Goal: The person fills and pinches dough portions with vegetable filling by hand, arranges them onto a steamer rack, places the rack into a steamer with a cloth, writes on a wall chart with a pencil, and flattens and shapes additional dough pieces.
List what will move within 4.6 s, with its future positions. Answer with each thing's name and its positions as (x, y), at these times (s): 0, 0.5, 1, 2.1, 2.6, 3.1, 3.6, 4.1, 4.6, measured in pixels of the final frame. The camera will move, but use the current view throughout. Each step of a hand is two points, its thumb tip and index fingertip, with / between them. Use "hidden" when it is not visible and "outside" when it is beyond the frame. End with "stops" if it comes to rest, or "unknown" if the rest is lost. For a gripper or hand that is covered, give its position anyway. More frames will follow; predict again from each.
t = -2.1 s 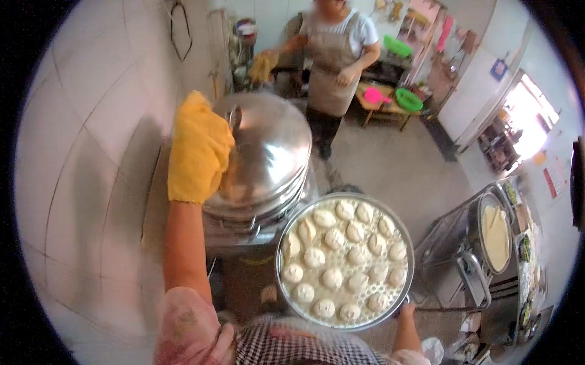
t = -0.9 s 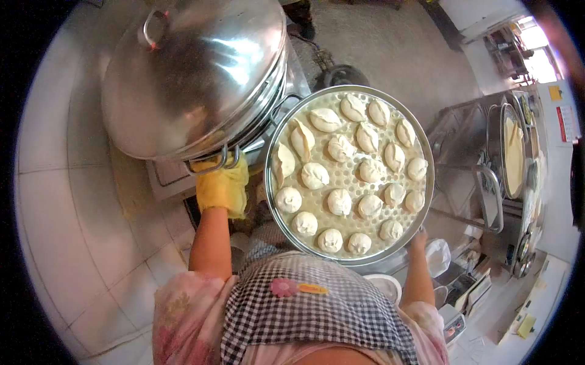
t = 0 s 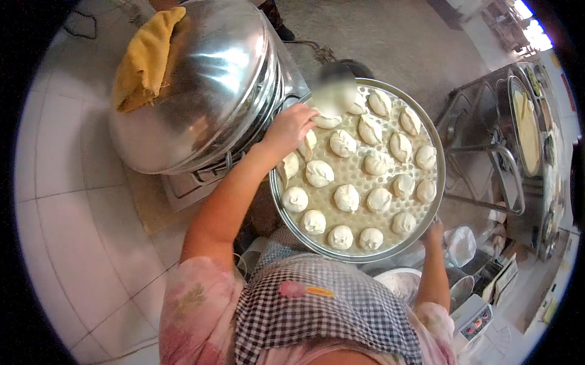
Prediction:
yellow oven mitt: (144, 62) (144, 62) (144, 62) (148, 51) (131, 87) (111, 202) (209, 218) (219, 194) (204, 199)
domed steel steamer lid: (190, 87) (190, 87) (190, 87) (190, 87) (190, 87) (190, 87) (190, 87) (190, 87) (155, 88)
steel steamer tier with cloth and eggs: (233, 146) (233, 146) (233, 146) (233, 146) (233, 146) (233, 146) (233, 146) (233, 146) (204, 147)
steel steamer tier of cooked buns: (240, 155) (240, 155) (240, 155) (240, 155) (240, 155) (240, 155) (240, 155) (240, 155) (222, 156)
left hand: (314, 122)/(316, 115) (323, 116)/(324, 113) (147, 112)/(150, 102) (119, 71)/(121, 69) (121, 63)/(123, 48) (92, 190)/(94, 171) (219, 194)/(214, 182) (233, 170)/(225, 161) (198, 162)/(199, 161)

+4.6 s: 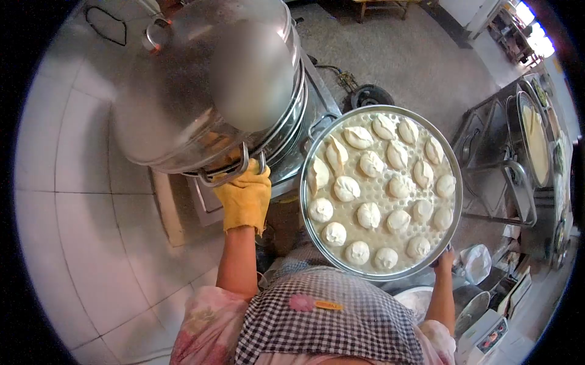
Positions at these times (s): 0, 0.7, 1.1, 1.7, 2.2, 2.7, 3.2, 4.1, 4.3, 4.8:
round steamer rack of raw dumplings: (381, 193) (300, 172) (291, 173) (248, 167) stops
yellow oven mitt: (244, 193) (257, 237) (263, 239) (259, 235) (118, 156) (149, 120) (145, 131) stops
domed steel steamer lid: (203, 84) (215, 126) (218, 137) (208, 139) stops
steel steamer tier with cloth and eggs: (251, 146) (267, 166) (270, 160) (215, 145) stops
steel steamer tier of cooked buns: (265, 157) (283, 172) (283, 167) (230, 151) stops
steamer rack with cloth liner and one bun: (533, 141) (533, 141) (533, 141) (533, 141) (533, 141) (533, 141) (533, 141) (513, 146) (515, 148) (482, 148)
left hand: (238, 160)/(240, 159) (249, 210)/(256, 207) (257, 216)/(263, 211) (249, 213)/(257, 206) (121, 188)/(108, 171) (171, 161)/(168, 155) (417, 173)/(421, 157) (492, 123)/(488, 116) (491, 145)/(486, 141) (441, 179)/(434, 177)
right hand: (442, 244)/(442, 240) (306, 223)/(304, 224) (301, 218)/(298, 217) (362, 264)/(359, 266) (377, 278)/(377, 276) (349, 294)/(347, 293) (406, 281)/(405, 279) (458, 263)/(458, 262) (465, 253)/(463, 253) (462, 220)/(460, 222)

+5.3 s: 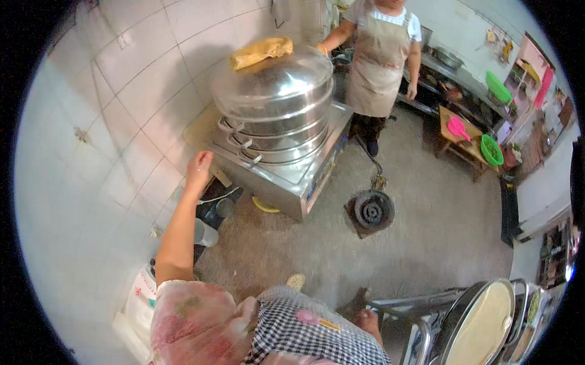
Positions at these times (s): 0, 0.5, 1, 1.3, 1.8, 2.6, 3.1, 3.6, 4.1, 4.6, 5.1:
yellow oven mitt: (261, 52) (261, 52) (266, 47) (258, 44) (173, 32) hidden hidden hidden (187, 62) (242, 61) (267, 70)
domed steel steamer lid: (271, 82) (271, 82) (274, 79) (272, 82) (209, 47) (166, 57) (179, 45) (200, 64) (227, 69) (266, 90) (277, 103)
left hand: (210, 153)/(211, 154) (230, 60)/(227, 62) (270, 44)/(264, 40) (259, 37)/(257, 38) (189, 39)/(191, 41) (160, 80)/(165, 81) (167, 72)/(173, 72) (171, 67)/(178, 67) (189, 56)/(197, 57) (252, 55)/(252, 55) (277, 66)/(275, 63)
right hand: (360, 312)/(360, 311) (383, 285)/(382, 285) (313, 278)/(313, 279) (261, 239)/(264, 243) (249, 167)/(253, 170) (251, 161)/(253, 165) (250, 160)/(253, 164) (251, 160)/(251, 162) (250, 161)/(251, 163) (253, 221)/(254, 222) (234, 289)/(233, 289)

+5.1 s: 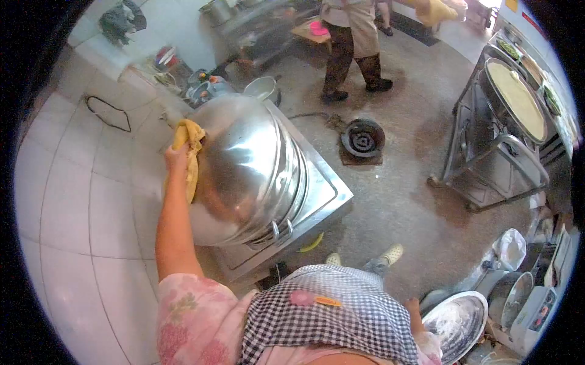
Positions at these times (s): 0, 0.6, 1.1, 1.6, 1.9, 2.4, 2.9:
yellow oven mitt: (188, 155) (212, 157) (212, 157) (212, 157) (212, 157) hidden hidden
domed steel steamer lid: (229, 169) (248, 159) (248, 159) (248, 159) (248, 159) hidden hidden
steel wheeled cart: (489, 146) (489, 146) (489, 146) (480, 158) (470, 156) (460, 100) hidden
steamer rack with cloth liner and one bun: (515, 99) (515, 99) (515, 99) (517, 103) (507, 99) (489, 91) hidden
left hand: (187, 142)/(180, 145) (257, 110)/(244, 101) (506, 164)/(511, 142) (508, 147)/(506, 139) (511, 101)/(502, 93) (523, 104)/(516, 102) (546, 101)/(543, 98)
right hand: (406, 297)/(404, 299) (444, 290)/(441, 293) (495, 265)/(494, 265) (513, 258)/(510, 260) (530, 240)/(528, 242) (543, 235)/(542, 233) unknown

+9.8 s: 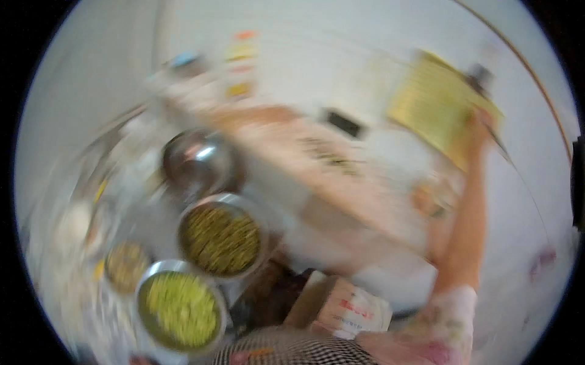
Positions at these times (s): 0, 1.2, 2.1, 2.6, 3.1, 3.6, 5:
white dough piece: hidden outside outside outside (105, 328) (85, 312) hidden
small dough ball: hidden outside outside outside outside outside (84, 312)
round white dough portion: hidden (109, 352) (109, 352) (109, 352) (109, 352) (109, 352) outside
right hand: (470, 110)/(470, 107) outside outside outside (101, 338)/(98, 330) outside outside/(112, 358)

